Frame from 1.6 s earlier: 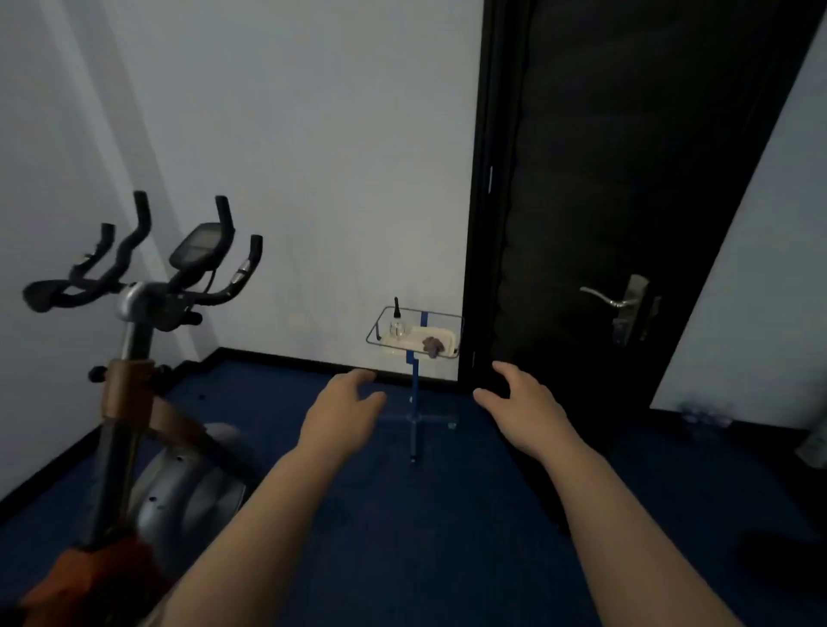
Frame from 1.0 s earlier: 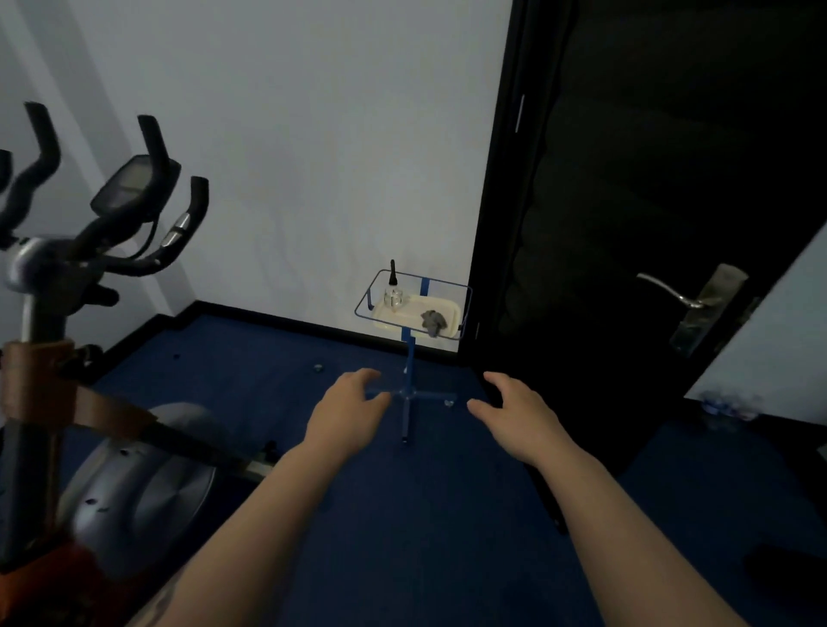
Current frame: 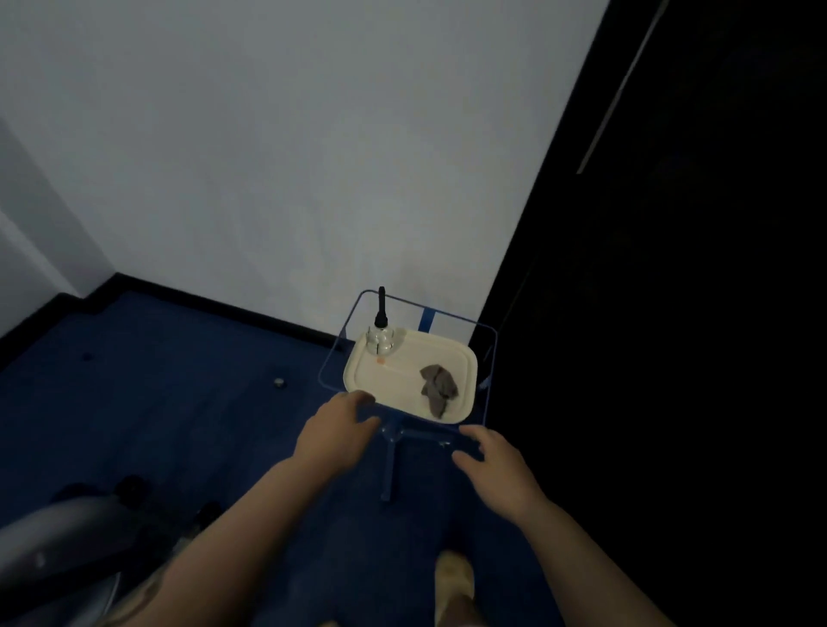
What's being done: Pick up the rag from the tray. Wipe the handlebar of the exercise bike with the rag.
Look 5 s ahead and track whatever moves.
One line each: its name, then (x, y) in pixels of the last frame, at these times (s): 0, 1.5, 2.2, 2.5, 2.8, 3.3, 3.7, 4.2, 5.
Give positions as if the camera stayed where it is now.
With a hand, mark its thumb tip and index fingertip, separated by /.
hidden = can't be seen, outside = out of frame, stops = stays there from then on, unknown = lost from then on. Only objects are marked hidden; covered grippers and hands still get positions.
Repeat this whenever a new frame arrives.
gray rag: (438, 388) (398, 327) (95, 352) outside outside outside outside outside outside
left hand: (376, 417)/(372, 397) (339, 361)/(327, 354) outside outside outside outside outside outside outside
right hand: (452, 448)/(456, 424) (395, 324)/(397, 314) (64, 253)/(67, 259) outside outside outside outside outside outside

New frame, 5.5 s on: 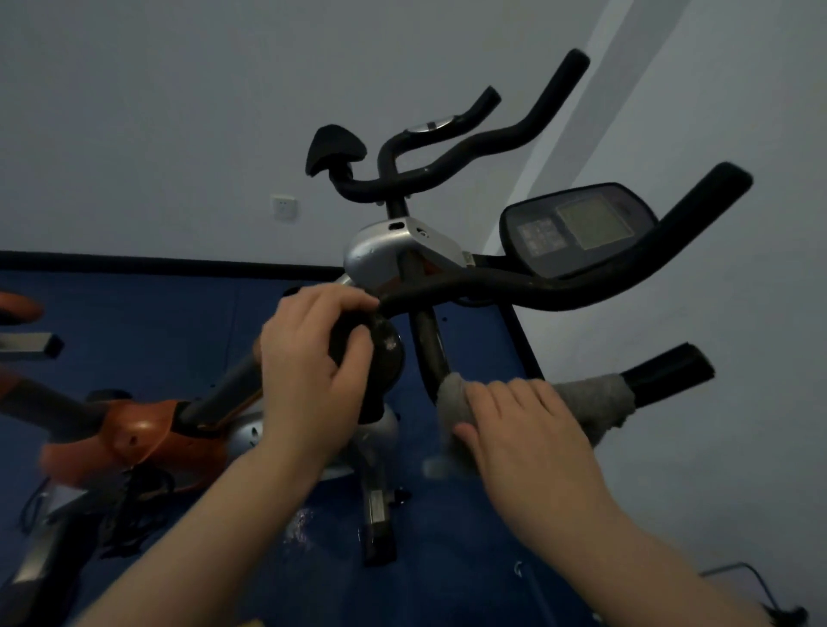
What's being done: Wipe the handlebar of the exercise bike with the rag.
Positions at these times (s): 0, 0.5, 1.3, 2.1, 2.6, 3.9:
gray rag: (562, 403) (534, 406) (602, 384) (626, 366) (598, 403) (354, 324)
left hand: (362, 325)/(375, 305) (375, 314)/(389, 306) (503, 365)/(513, 356) (519, 363)/(537, 378) (464, 399)/(489, 390) (306, 307)/(342, 300)
right hand: (458, 419)/(477, 417) (417, 350)/(442, 344) (575, 376)/(586, 379) (718, 332)/(667, 345) (474, 406)/(485, 408) (347, 340)/(359, 320)

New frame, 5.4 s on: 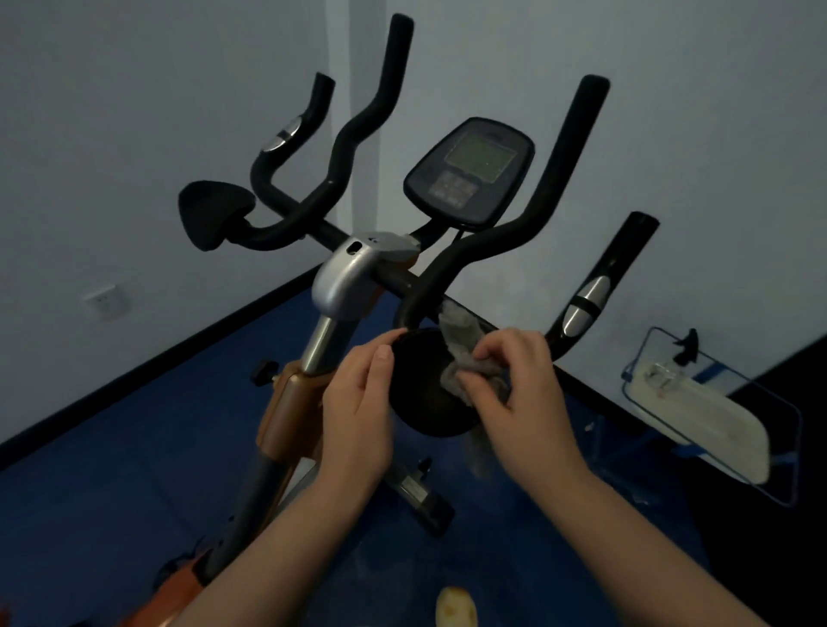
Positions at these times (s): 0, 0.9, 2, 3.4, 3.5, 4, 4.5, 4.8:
gray rag: (465, 362) (467, 373) (466, 359) (396, 282) (414, 276) (515, 215) (517, 217) (483, 244)
left hand: (388, 349)/(409, 329) (396, 355)/(409, 329) (396, 350)/(406, 338) (397, 295)/(411, 297) (403, 292)/(414, 296) (459, 225)/(470, 224) (461, 236)/(473, 238) (446, 236)/(455, 240)
right hand: (460, 371)/(471, 362) (456, 386)/(467, 391) (460, 379)/(465, 367) (424, 296)/(397, 283) (442, 296)/(418, 280) (522, 188)/(517, 195) (515, 220)/(522, 203) (493, 227)/(489, 218)

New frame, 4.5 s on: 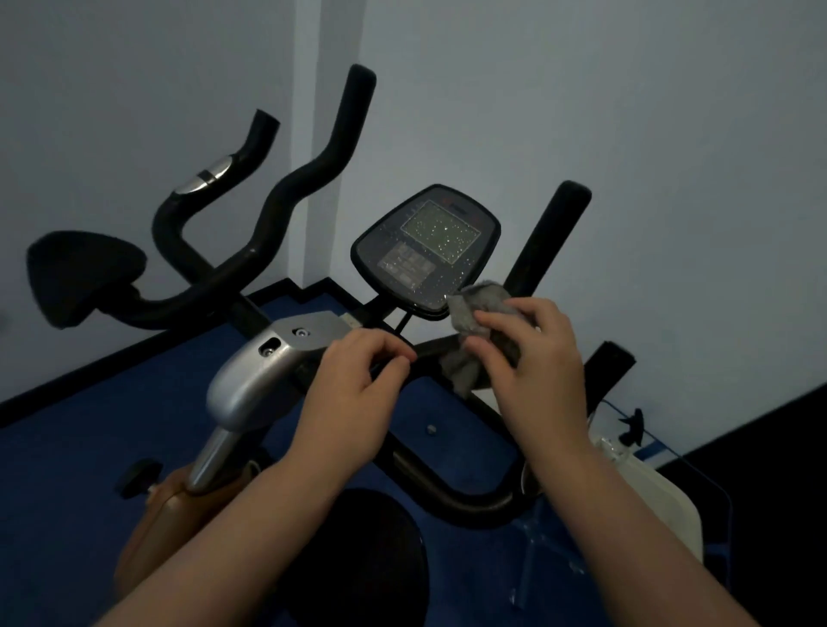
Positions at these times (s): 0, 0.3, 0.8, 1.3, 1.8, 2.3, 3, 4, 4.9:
gray rag: (476, 330) (433, 363) (577, 202) (597, 207) (555, 223) (524, 263) (351, 378) (330, 370) (320, 381)
left hand: (405, 357)/(420, 361) (386, 353)/(398, 358) (402, 353)/(415, 348) (404, 357)/(414, 353) (400, 358)/(414, 359) (387, 357)/(400, 353) (320, 438)/(333, 425) (304, 444)/(318, 434) (304, 447)/(319, 437)
right hand: (473, 334)/(482, 312) (446, 344)/(442, 331) (578, 204)/(585, 167) (613, 202)/(647, 164) (539, 236)/(543, 209) (533, 234)/(541, 224) (347, 401)/(331, 390) (300, 367)/(299, 355) (314, 401)/(309, 385)

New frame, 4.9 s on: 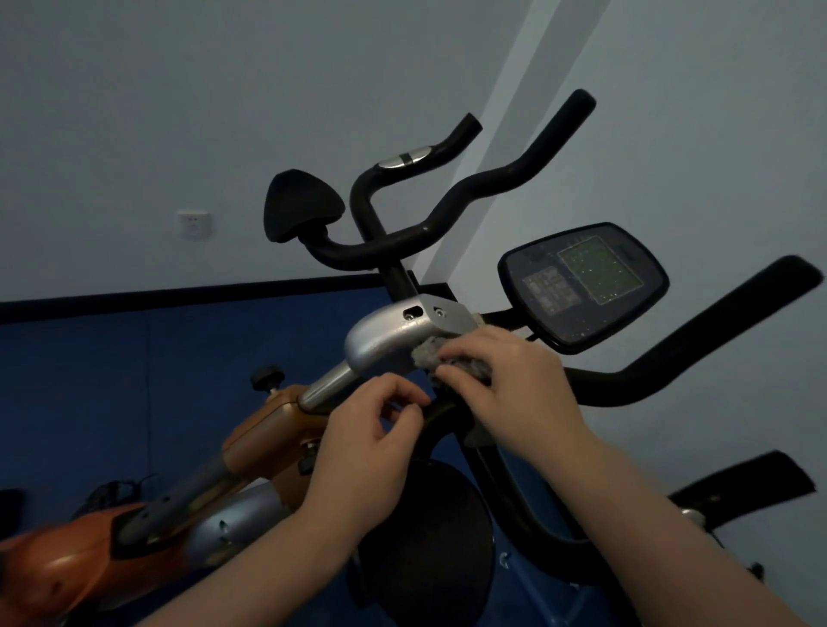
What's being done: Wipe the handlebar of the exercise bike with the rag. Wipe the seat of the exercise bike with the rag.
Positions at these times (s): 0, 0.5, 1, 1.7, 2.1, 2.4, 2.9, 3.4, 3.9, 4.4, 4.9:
gray rag: (448, 358) (438, 357) (445, 374) (488, 480) (459, 499) (443, 569) outside outside hidden hidden hidden
left hand: (418, 407)/(433, 405) (416, 407)/(429, 409) (413, 400)/(426, 413) (386, 440)/(421, 449) (387, 452)/(418, 458) (353, 518)/(383, 492) outside outside unknown
right hand: (437, 373)/(437, 358) (429, 365)/(429, 355) (437, 396)/(429, 386) (484, 495)/(480, 485) (444, 559)/(436, 550) outside outside outside unknown

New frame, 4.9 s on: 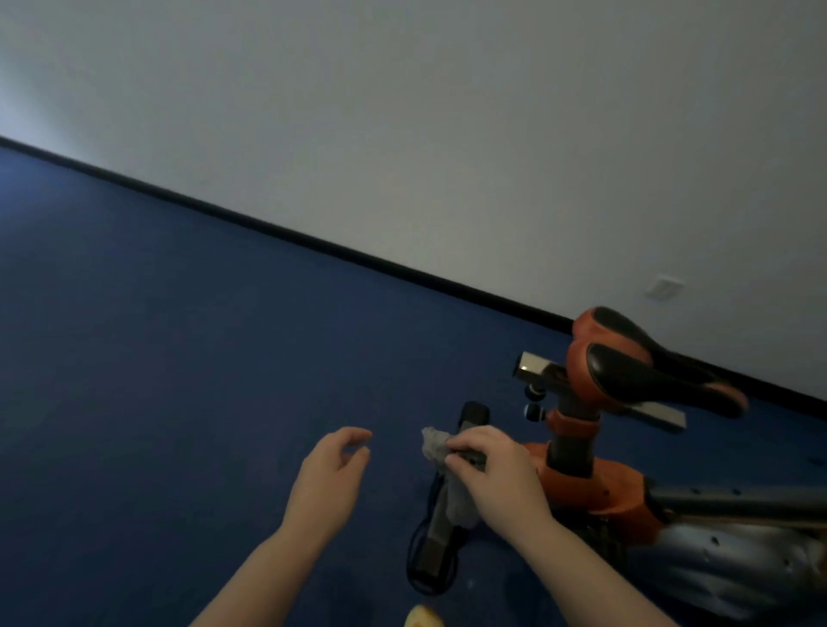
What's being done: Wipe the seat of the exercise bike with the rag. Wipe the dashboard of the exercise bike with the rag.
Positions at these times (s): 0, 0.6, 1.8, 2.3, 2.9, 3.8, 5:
gray rag: (450, 465) (452, 304) (576, 219) (667, 215) (736, 236) outside outside
left hand: (362, 445)/(372, 430) (395, 285)/(404, 281) (538, 205)/(546, 204) (632, 210)/(643, 203) (728, 228)/(737, 228) outside outside
right hand: (447, 454)/(444, 447) (452, 306)/(451, 299) (574, 217)/(586, 212) (663, 216)/(672, 210) (744, 237)/(758, 234) outside outside

